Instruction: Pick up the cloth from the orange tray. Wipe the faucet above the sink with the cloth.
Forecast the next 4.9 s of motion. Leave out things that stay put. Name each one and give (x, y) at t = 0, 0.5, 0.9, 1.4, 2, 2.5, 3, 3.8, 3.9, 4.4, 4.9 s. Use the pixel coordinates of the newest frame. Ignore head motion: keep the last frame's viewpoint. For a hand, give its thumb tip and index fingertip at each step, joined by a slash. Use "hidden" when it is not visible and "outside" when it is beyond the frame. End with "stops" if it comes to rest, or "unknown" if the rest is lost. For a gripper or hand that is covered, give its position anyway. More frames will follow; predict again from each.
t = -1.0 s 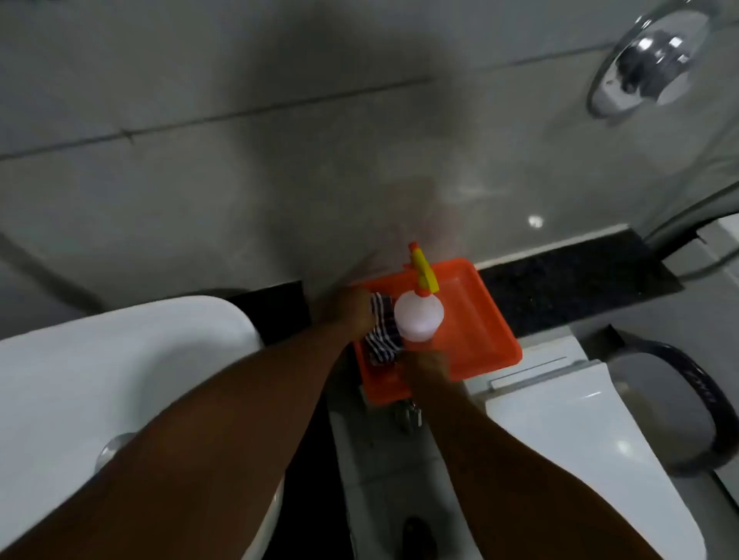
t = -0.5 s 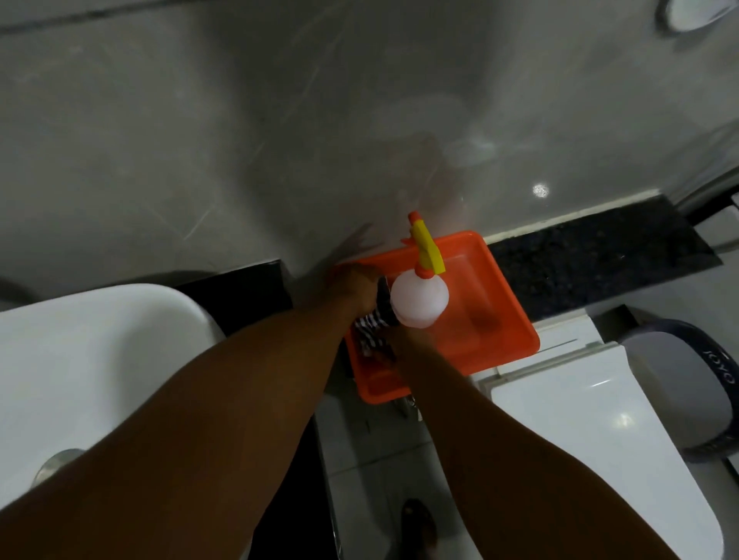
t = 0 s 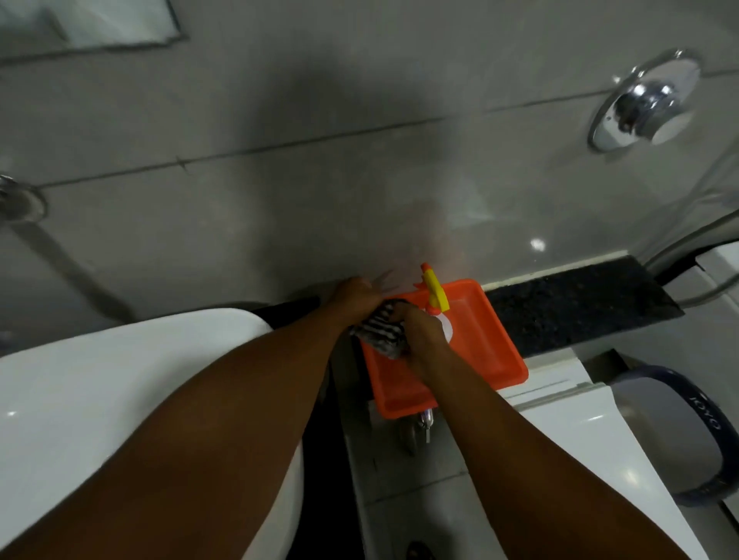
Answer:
blue and white checked cloth: (382, 329) (265, 224) outside outside (21, 236) outside outside (23, 232) (8, 234) outside outside
left hand: (389, 293)/(376, 298) (227, 213)/(247, 212) outside outside (5, 218)/(26, 225) (28, 265)/(9, 248) outside outside/(15, 242) outside/(28, 215) (39, 222)/(50, 219) outside
right hand: (388, 317)/(385, 318) (299, 217)/(296, 214) outside outside/(12, 251) (91, 170)/(87, 57) (101, 181)/(120, 68) (98, 177)/(106, 55) (101, 178)/(109, 60) (108, 179)/(115, 65) (104, 180)/(113, 61) (94, 184)/(91, 56)

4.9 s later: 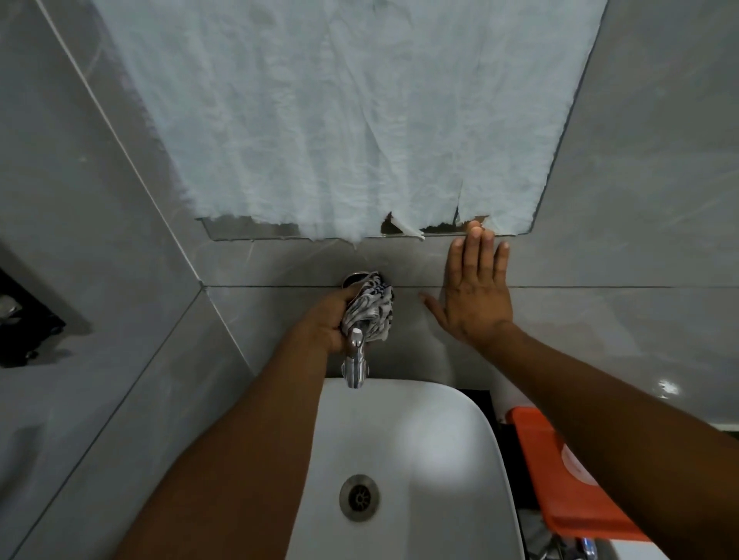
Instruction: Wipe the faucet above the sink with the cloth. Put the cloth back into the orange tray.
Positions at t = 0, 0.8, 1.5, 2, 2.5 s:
blue and white checked cloth: (369, 308) (360, 367) (369, 394) (423, 437) (592, 450)
left hand: (379, 281)/(391, 295) (334, 351)/(366, 346) (344, 358)/(393, 374) (403, 447)/(403, 432) (583, 413)/(579, 409)
right hand: (422, 293)/(463, 234) (423, 296)/(464, 238) (372, 389)/(381, 392) (444, 432)/(445, 423) (621, 461)/(607, 467)

